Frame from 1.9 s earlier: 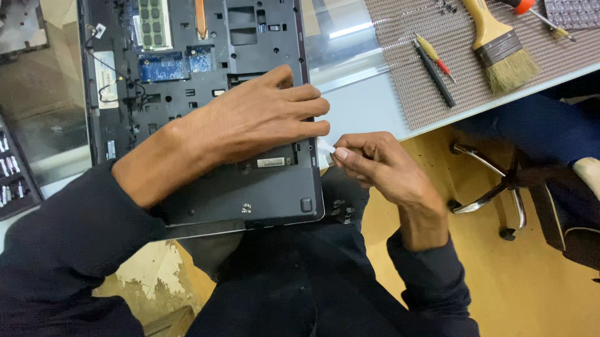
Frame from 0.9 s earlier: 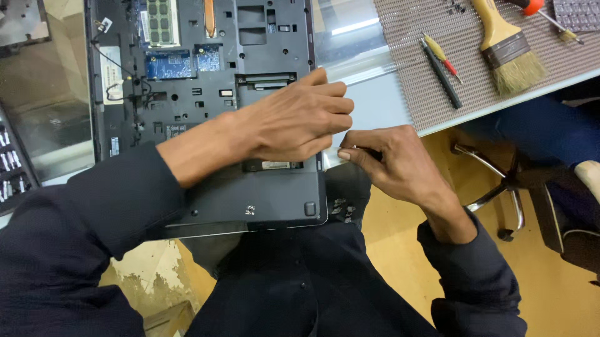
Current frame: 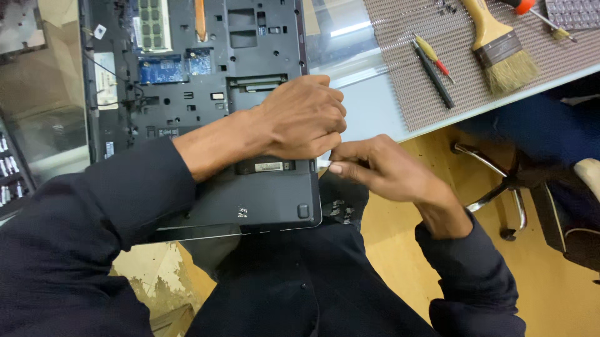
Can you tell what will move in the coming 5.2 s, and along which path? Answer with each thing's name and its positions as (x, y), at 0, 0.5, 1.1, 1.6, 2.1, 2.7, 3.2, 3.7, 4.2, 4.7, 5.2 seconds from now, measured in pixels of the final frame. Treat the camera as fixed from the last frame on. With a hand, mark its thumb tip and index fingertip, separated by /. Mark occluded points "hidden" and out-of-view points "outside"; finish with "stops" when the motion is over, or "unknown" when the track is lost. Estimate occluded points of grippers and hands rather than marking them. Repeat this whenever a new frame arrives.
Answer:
flat metal pry tool: (327, 164) (326, 168) (329, 174) (327, 173) (345, 182) (339, 189) (335, 179) (328, 175) (325, 173) (325, 174) (347, 174)
left hand: (339, 134)/(307, 139) (335, 131)/(311, 139) (350, 128)/(309, 138) (331, 138)/(311, 142) (327, 144)/(309, 140) (327, 143)/(312, 143) (328, 144)/(312, 137) (329, 143)/(312, 135) (325, 141)/(311, 139) (319, 178)/(312, 175) (326, 177)/(325, 173)
right hand: (334, 167)/(336, 177) (331, 166)/(336, 177) (338, 177)/(340, 190) (335, 178)/(330, 186) (356, 191)/(353, 200) (348, 198)/(352, 207) (346, 188)/(347, 195) (334, 178)/(340, 192) (334, 178)/(329, 183) (336, 176)/(334, 183) (363, 181)/(353, 185)

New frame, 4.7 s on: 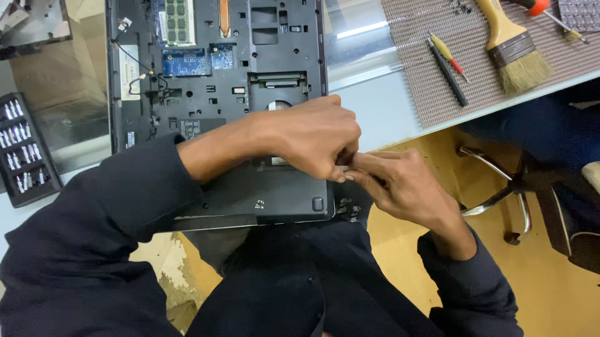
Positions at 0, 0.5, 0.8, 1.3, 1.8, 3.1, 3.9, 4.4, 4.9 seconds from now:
flat metal pry tool: (344, 168) (365, 170) (374, 169) (381, 169) (384, 166) (382, 169) stops
black precision screwdriver: (447, 73) (447, 73) (447, 73) (447, 73) (445, 80) hidden (374, 219) (375, 210) (461, 182)
left hand: (338, 172)/(331, 170) (344, 172)/(342, 168) (366, 181)/(363, 169) (362, 174)/(363, 183) (359, 175)/(359, 188) (356, 166)/(355, 190) (355, 182)/(353, 181) (352, 178)/(353, 175) (360, 175)/(354, 168)
right hand: (354, 172)/(352, 179) (380, 177)/(370, 181) (379, 174)/(364, 169) (390, 171)/(396, 174) (458, 91)/(468, 82) (320, 248)/(355, 233) (357, 229)/(336, 217) (353, 229)/(339, 212) (505, 195)/(493, 175)

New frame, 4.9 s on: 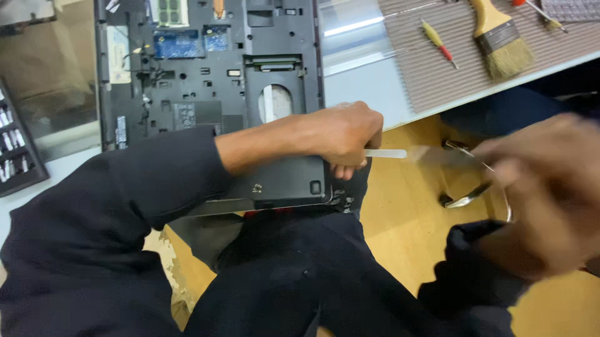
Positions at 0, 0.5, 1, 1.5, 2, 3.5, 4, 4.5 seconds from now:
black laptop with open underside: (213, 77) (213, 77) (213, 77) (208, 72) (215, 79) (228, 76) (220, 76) (221, 72)
flat metal pry tool: (380, 154) (381, 151) (366, 158) (336, 153) (338, 155) (359, 144) (406, 140) (357, 175)
black precision screwdriver: (455, 159) (425, 72) (420, 73) stops
left hand: (355, 159)/(351, 149) (352, 156)/(350, 161) (360, 158)/(365, 131) (268, 218)/(270, 151) (253, 212)/(238, 169) (147, 228)/(104, 165) (160, 223)/(103, 164) (166, 231)/(108, 165)
right hand: (500, 165)/(487, 148) (436, 66)/(438, 57) (375, 162)/(365, 156) (348, 156)/(356, 159) (340, 159)/(354, 169) (393, 163)/(370, 150) (431, 157)/(426, 152) (320, 208)/(341, 186)

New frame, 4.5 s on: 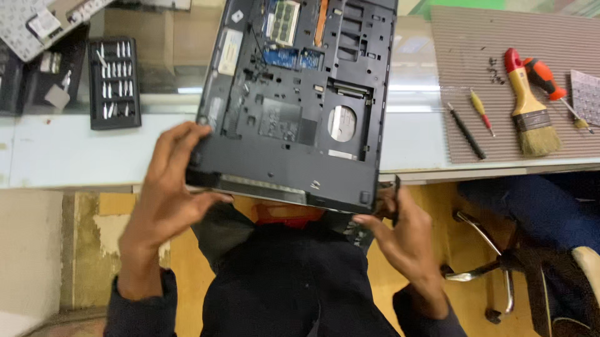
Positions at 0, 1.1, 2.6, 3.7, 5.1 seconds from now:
black laptop with open underside: (300, 86) (302, 104) (307, 123) (300, 122) (305, 124)
flat metal pry tool: (396, 198) hidden hidden (276, 214) (299, 213)
left hand: (231, 199)/(208, 130) (241, 215)/(236, 164) (247, 198)/(251, 166) (233, 190)/(248, 168) (277, 219)/(244, 165)
right hand: (356, 221)/(378, 206) (385, 194)/(391, 202) (305, 232)/(304, 230) (300, 234)/(297, 235) (302, 216)/(321, 215)

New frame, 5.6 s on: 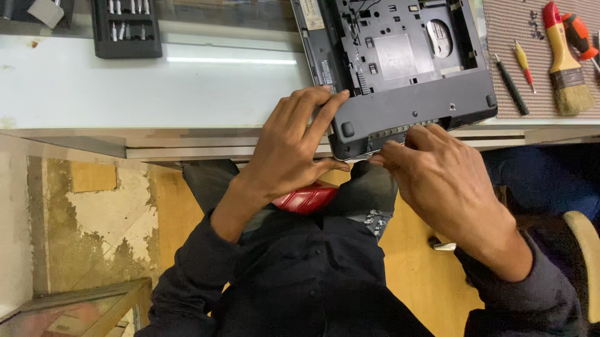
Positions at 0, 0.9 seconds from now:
right hand: (376, 162)/(393, 160) (371, 169)/(377, 156)

